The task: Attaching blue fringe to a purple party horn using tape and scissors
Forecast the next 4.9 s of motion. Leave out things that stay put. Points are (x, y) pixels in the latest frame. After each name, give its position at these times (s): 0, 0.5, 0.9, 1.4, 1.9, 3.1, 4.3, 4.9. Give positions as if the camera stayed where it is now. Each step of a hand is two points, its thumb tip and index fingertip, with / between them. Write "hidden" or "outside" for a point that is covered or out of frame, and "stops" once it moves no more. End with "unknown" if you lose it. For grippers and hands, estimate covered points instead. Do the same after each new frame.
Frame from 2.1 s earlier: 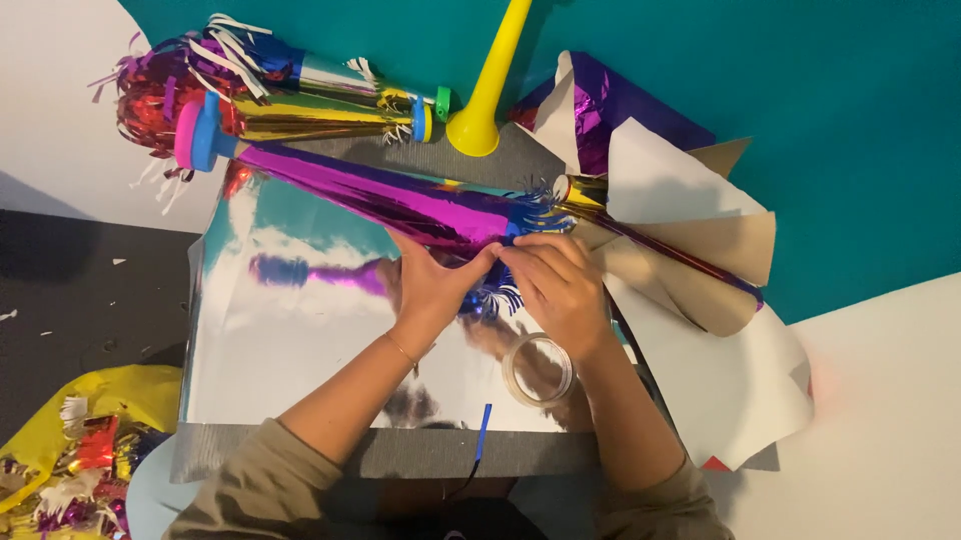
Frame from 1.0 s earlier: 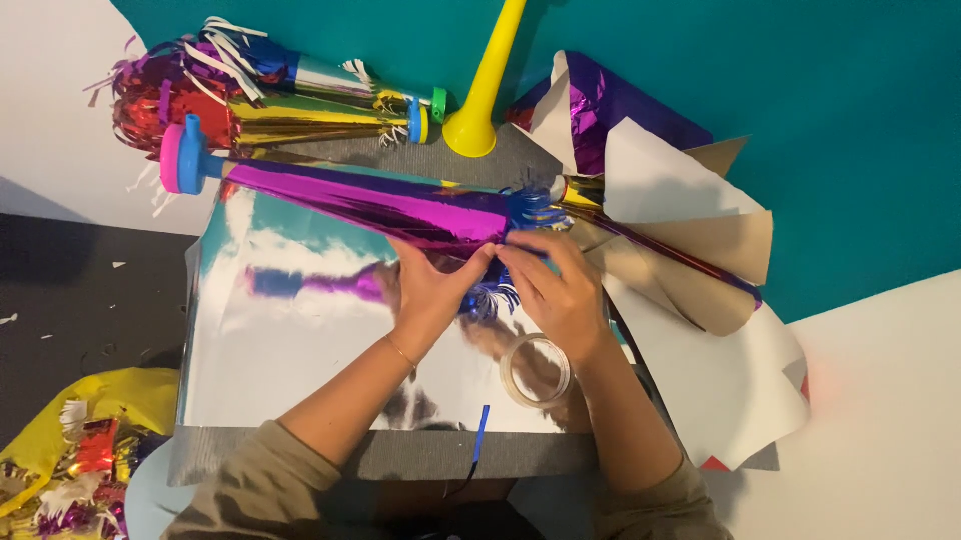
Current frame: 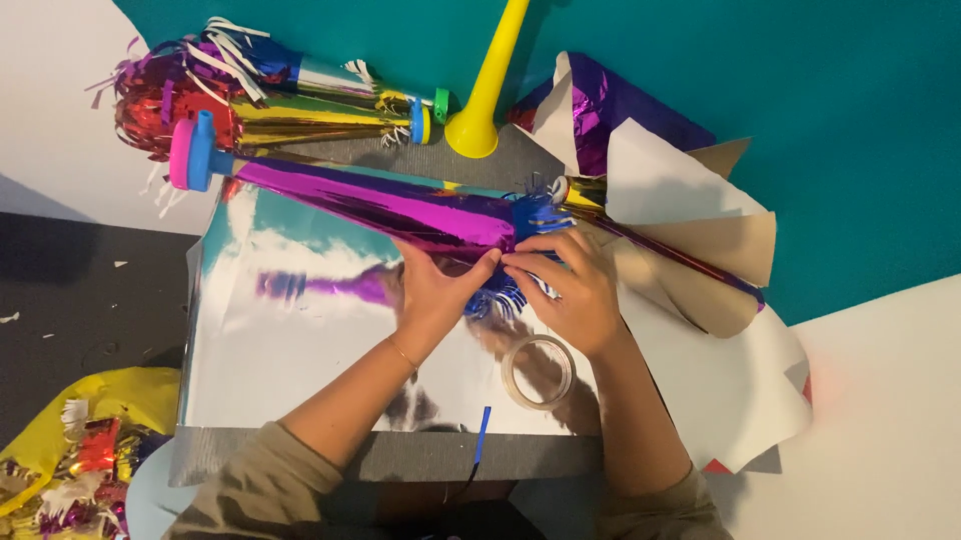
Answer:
purple party horn with blue fringe: (383, 206) (383, 202) (381, 201) (373, 190) (384, 201) (384, 197) (392, 191) (383, 183)
left hand: (498, 257)/(414, 209) (497, 244)/(405, 204) (497, 242)/(406, 204) (480, 229)/(394, 201) (495, 237)/(420, 200) (506, 251)/(423, 203) (507, 243)/(434, 190) (494, 249)/(427, 196)
right hand: (509, 262)/(508, 262) (516, 275)/(493, 284) (508, 281)/(495, 295) (474, 326)/(471, 326) (504, 256)/(529, 203) (518, 244)/(529, 220) (512, 245)/(511, 239) (547, 254)/(545, 231)

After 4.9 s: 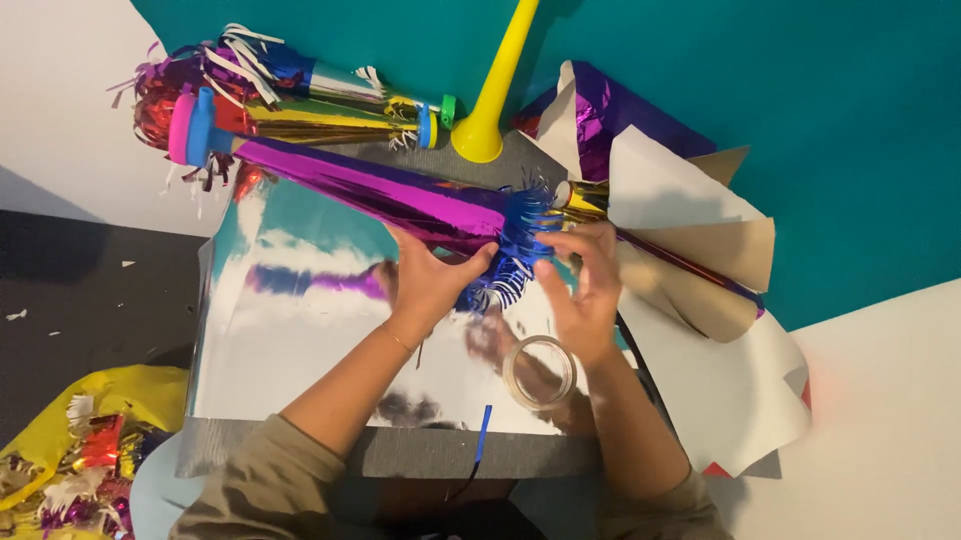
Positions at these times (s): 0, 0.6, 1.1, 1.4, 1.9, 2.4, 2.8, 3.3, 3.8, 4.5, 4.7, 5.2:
purple party horn with blue fringe: (383, 191) (390, 188) (390, 188) (391, 188) (390, 191) (385, 191) (382, 189) (392, 192) (390, 205) (385, 209) (398, 210) (446, 212)
left hand: (490, 255)/(425, 205) (501, 261)/(417, 200) (501, 263)/(420, 200) (505, 261)/(425, 198) (504, 255)/(427, 200) (502, 250)/(416, 195) (499, 251)/(409, 198) (503, 263)/(422, 206) (494, 252)/(434, 209) (459, 231)/(420, 210) (433, 224)/(437, 209) (496, 289)/(503, 274)
right hand: (540, 257)/(538, 235) (508, 255)/(506, 251) (505, 256)/(505, 247) (504, 255)/(505, 245) (503, 254)/(500, 243) (503, 258)/(498, 244) (503, 252)/(499, 236) (508, 247)/(527, 197) (508, 245)/(540, 203) (486, 265)/(500, 242) (492, 258)/(508, 235) (553, 220)/(570, 214)

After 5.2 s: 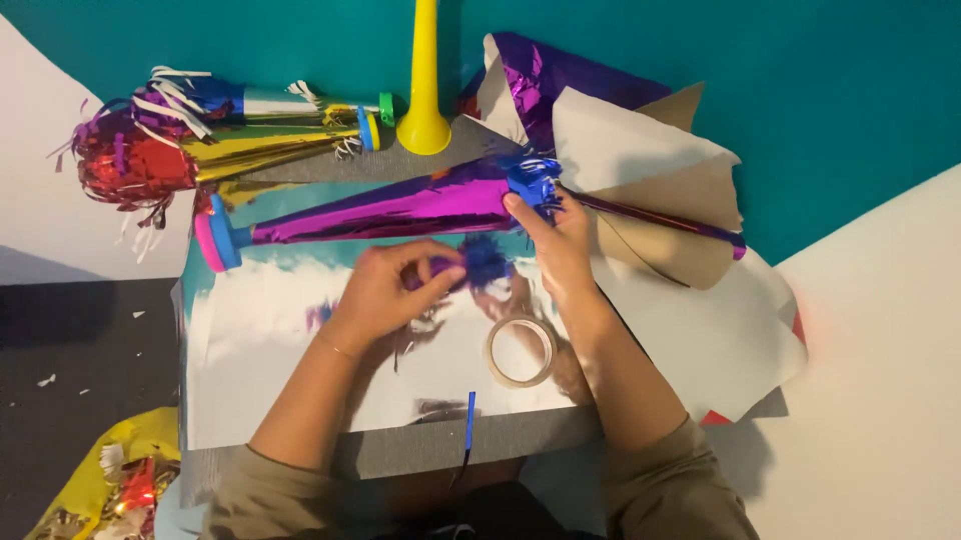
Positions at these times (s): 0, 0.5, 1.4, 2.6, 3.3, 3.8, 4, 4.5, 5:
purple party horn with blue fringe: (393, 210) (423, 248) (385, 272) (370, 281) (373, 277) (347, 274) (317, 217) stops
roll of clear tape: (520, 351) (520, 351) (520, 351) (520, 351) (520, 351) (491, 354) (477, 362) (477, 396) (474, 390)
left hand: (455, 278)/(459, 262) (444, 273)/(414, 211) (452, 277)/(451, 200) (438, 271)/(451, 212) (437, 269)/(451, 232) (434, 311)/(452, 250) (433, 371)/(426, 316) (436, 421)/(442, 395) (451, 417)/(451, 412)
right hand: (502, 199)/(519, 191) (487, 216)/(501, 201) (464, 243)/(482, 209) (453, 238)/(470, 213) (512, 223)/(538, 173) (480, 402)/(484, 374) (491, 395)/(486, 382) (520, 409)/(504, 396) (496, 406)/(496, 361)

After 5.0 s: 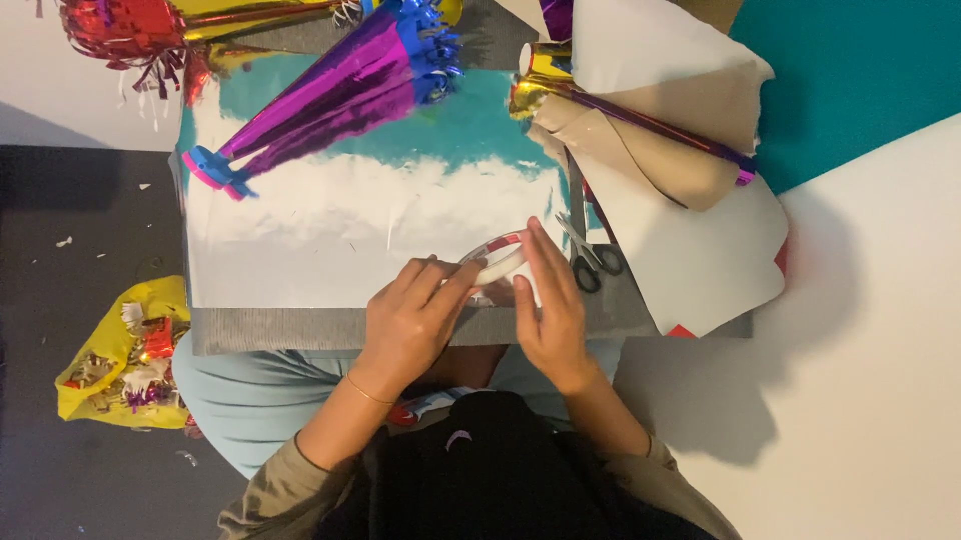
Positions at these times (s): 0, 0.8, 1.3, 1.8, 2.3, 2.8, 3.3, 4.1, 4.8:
roll of clear tape: (497, 260) (500, 315) (487, 183) (484, 126) (488, 139) (476, 169) (463, 170) (490, 139) (474, 170)
left hand: (474, 279)/(474, 275) (471, 297)/(484, 301) (472, 168)/(480, 149) (472, 125)/(487, 92) (450, 118)/(471, 137) (475, 165)/(479, 175) (451, 138)/(444, 164) (501, 181)/(494, 158) (484, 147)/(476, 163)
right hand: (519, 275)/(523, 228) (540, 333)/(527, 346) (522, 206)/(503, 210) (504, 120)/(487, 150) (539, 125)/(525, 161) (508, 164)/(509, 189) (497, 177)/(463, 181) (529, 127)/(503, 140) (499, 177)/(478, 194)

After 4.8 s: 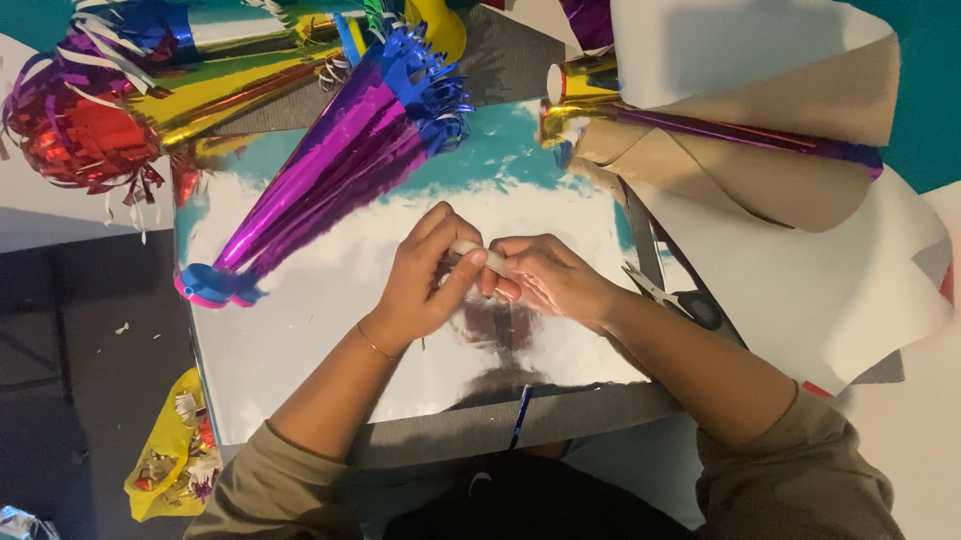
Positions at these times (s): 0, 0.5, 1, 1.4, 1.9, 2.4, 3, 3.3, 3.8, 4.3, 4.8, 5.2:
left hand: (482, 250)/(477, 265) (482, 249)/(480, 266) (478, 247)/(479, 264) (478, 247)/(476, 265) (478, 247)/(476, 265) (483, 253)/(479, 266) (480, 245)/(478, 270) (450, 223)/(455, 241) (456, 221)/(462, 235) (467, 224)/(475, 249) (445, 212)/(463, 232) (451, 214)/(470, 237)
right hand: (512, 264)/(489, 286) (522, 271)/(494, 291) (516, 267)/(490, 286) (519, 265)/(487, 282) (519, 263)/(484, 280) (523, 274)/(493, 292) (510, 263)/(494, 280) (502, 249)/(479, 224) (498, 254)/(493, 246) (519, 234)/(514, 236) (499, 253)/(492, 230) (505, 233)/(500, 233)

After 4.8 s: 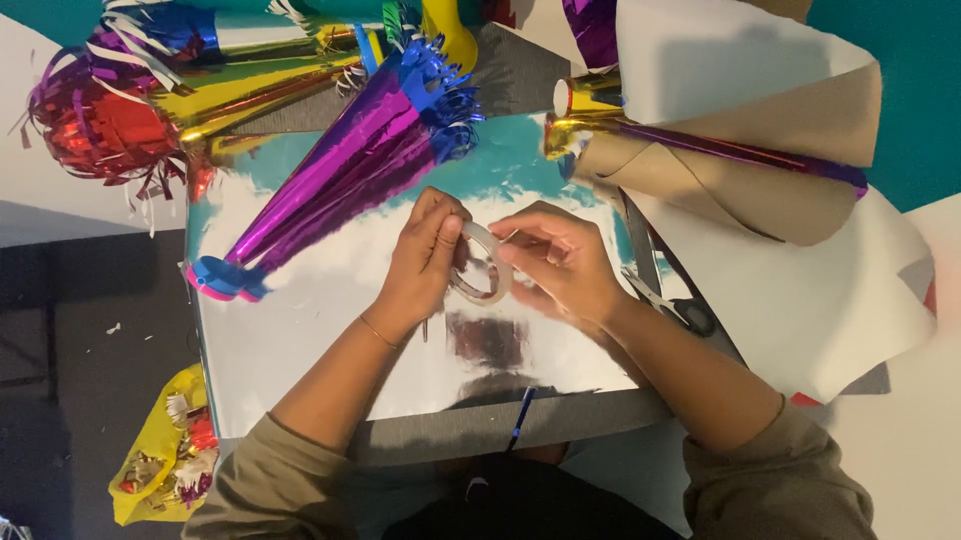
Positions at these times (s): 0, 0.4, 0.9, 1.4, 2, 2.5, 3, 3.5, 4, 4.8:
roll of clear tape: (476, 264) (482, 270) (500, 271) (512, 258) (494, 254) (490, 253) (493, 262) (495, 265) (510, 279) (484, 285)
black-handled scissors: (671, 307) (671, 307) (671, 307) (671, 307) (661, 292) (673, 303) (593, 268) (577, 262) (623, 262) (635, 256)
left hand: (453, 214)/(469, 235) (458, 217)/(475, 240) (540, 315)/(512, 209) (522, 274)/(534, 220) (512, 265)/(515, 211) (517, 273)/(519, 213) (517, 281)/(529, 228) (518, 286)/(535, 213) (526, 304)/(550, 221) (516, 281)/(531, 220)
right hand: (503, 256)/(497, 234) (510, 237)/(505, 237) (517, 239)/(512, 245) (542, 213)/(541, 214) (684, 296)/(685, 279) (695, 333)/(694, 298) (615, 305)/(605, 255) (599, 286)/(581, 247) (626, 284)/(629, 245) (535, 218)/(536, 216)

